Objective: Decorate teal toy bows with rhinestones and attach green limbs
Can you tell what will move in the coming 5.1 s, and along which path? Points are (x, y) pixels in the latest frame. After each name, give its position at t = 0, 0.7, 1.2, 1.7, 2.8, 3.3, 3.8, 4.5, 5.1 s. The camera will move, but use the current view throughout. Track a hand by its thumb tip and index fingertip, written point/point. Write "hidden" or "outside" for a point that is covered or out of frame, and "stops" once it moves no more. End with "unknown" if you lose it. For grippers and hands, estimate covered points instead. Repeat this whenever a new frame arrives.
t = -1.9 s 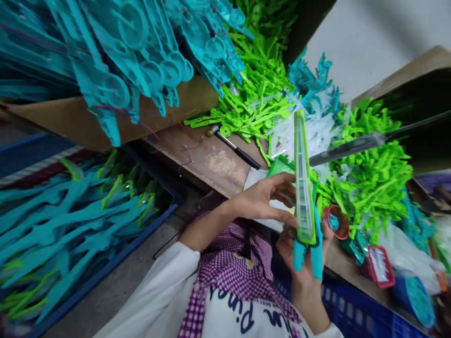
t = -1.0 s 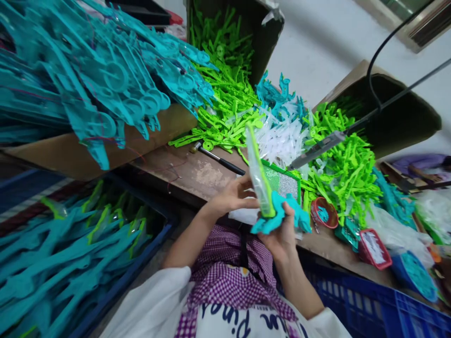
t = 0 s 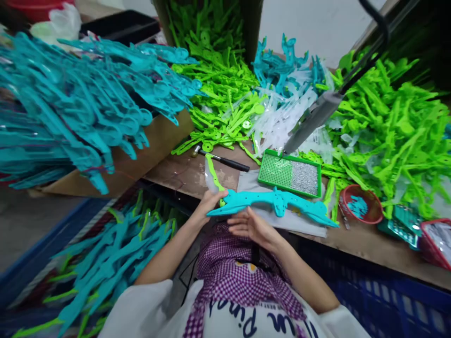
teal toy bow with green limbs: (278, 200) (286, 193) (286, 190) (286, 191) (286, 191) (287, 192) (288, 192) (285, 195) (270, 198)
thin metal pick tool: (344, 216) (348, 224) (248, 197) (246, 198) (254, 200) (251, 200) (250, 198) (258, 209) (259, 161)
left hand: (228, 193)/(227, 191) (228, 178)/(231, 179) (229, 175)/(233, 175) (229, 175)/(233, 176) (233, 178)/(234, 181) (233, 178)/(233, 182) (233, 177)/(236, 182) (232, 184)/(234, 186) (224, 190)/(223, 188)
right hand: (245, 210)/(234, 215) (349, 231)/(355, 234) (265, 218)/(262, 208) (254, 206)/(246, 200) (262, 204)/(256, 204) (260, 204)/(254, 203) (260, 205)/(255, 202) (271, 218)/(264, 214) (274, 175)/(266, 168)

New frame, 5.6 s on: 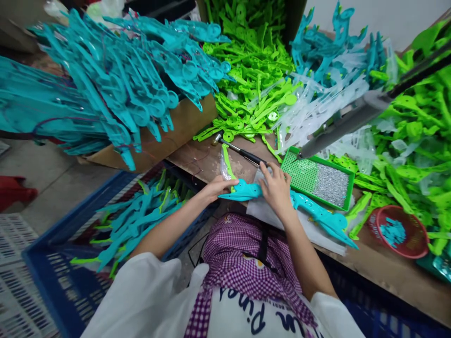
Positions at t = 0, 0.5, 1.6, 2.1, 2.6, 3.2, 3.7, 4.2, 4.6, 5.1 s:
teal toy bow with green limbs: (290, 198) (288, 199) (289, 197) (290, 199) (290, 197) (277, 194) (276, 193) (287, 198) stops
gray hanging electric screwdriver: (345, 123) (350, 145) (332, 138) (330, 140) (366, 143) (276, 153) (277, 157) (352, 149) (349, 141) (351, 142)
right hand: (259, 180)/(257, 166) (329, 150)/(339, 141) (326, 136)/(311, 138) (322, 138)/(308, 141) (356, 143)/(326, 138) (262, 155)/(247, 155) (260, 165)/(245, 158) (340, 146)/(322, 148) (339, 139)/(327, 140) (341, 139)/(328, 141)

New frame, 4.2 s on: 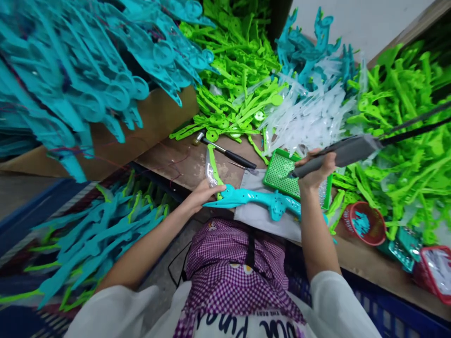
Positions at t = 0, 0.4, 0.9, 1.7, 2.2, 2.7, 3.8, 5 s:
teal toy bow with green limbs: (277, 203) (278, 202) (278, 202) (273, 200) (268, 200) (277, 202) (279, 204) (270, 206)
gray hanging electric screwdriver: (337, 155) (335, 146) (336, 147) (277, 168) (248, 166) (354, 143) (326, 134) (235, 182)
left hand: (229, 188)/(224, 184) (230, 186)/(224, 184) (228, 186)/(224, 184) (229, 188)/(227, 183) (228, 188)/(228, 179) (227, 184)/(222, 182) (216, 200)/(216, 198) (215, 201)/(215, 201)
right hand: (328, 152)/(310, 153) (326, 145)/(313, 145) (327, 145)/(315, 146) (260, 182)/(241, 171) (226, 178)/(228, 177) (329, 145)/(304, 141) (320, 131)/(307, 133) (217, 193)/(213, 186)

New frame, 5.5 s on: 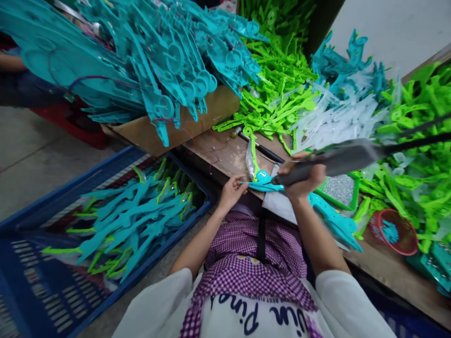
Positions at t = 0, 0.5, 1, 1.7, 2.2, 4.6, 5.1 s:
teal toy bow with green limbs: (300, 193) (305, 196) (302, 195) (301, 196) (304, 198) (309, 196) (309, 196)
gray hanging electric screwdriver: (328, 161) (439, 234) (416, 206) (405, 156) (373, 143) hidden (371, 141)
left hand: (249, 182)/(247, 178) (248, 179)/(241, 184) (249, 181)/(245, 181) (248, 180)/(245, 179) (245, 180)/(242, 180) (270, 243)/(275, 249) (282, 212)/(284, 210)
right hand: (319, 165)/(294, 159) (418, 236)/(379, 214) (408, 210)/(377, 196) (410, 152)/(376, 157) (372, 144)/(351, 143) unknown

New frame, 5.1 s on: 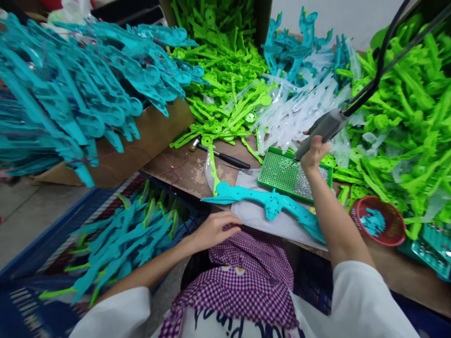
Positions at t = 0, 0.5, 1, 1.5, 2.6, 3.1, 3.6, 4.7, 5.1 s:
gray hanging electric screwdriver: (321, 134) (338, 147) (301, 173) (285, 150) (250, 172) (313, 127) (311, 130) (287, 172) (285, 176)
left hand: (239, 228)/(243, 225) (237, 205)/(238, 185) (246, 199)/(247, 198) (245, 192)/(244, 191) (237, 202)/(238, 189) (238, 201)/(239, 185) (238, 201)/(239, 185) (251, 198)/(252, 191) (252, 199)/(253, 191)
right hand: (320, 136)/(304, 136) (324, 164)/(288, 150) (290, 189)/(261, 172) (267, 166)/(250, 156) (250, 175)/(243, 170) (308, 128)/(294, 130) (307, 130)/(293, 133) (274, 184)/(256, 169) (270, 190)/(258, 173)

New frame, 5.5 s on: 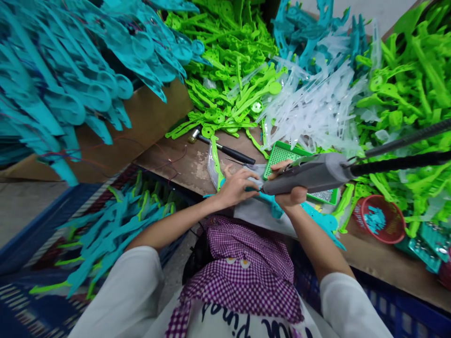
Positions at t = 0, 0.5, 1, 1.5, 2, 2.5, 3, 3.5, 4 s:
teal toy bow with green limbs: (276, 204) (275, 204) (275, 204) (274, 198) (260, 196) (286, 205) (262, 192) (274, 213) (296, 226)
gray hanging electric screwdriver: (302, 175) (305, 174) (298, 175) (283, 176) (300, 153) (378, 71) stops
left hand: (259, 193)/(259, 192) (259, 196)/(260, 191) (258, 197)/(259, 188) (257, 197)/(256, 189) (242, 194)/(244, 183) (296, 202)/(297, 162) (316, 217)/(305, 209) (331, 248)/(311, 234) (335, 260)/(319, 244)

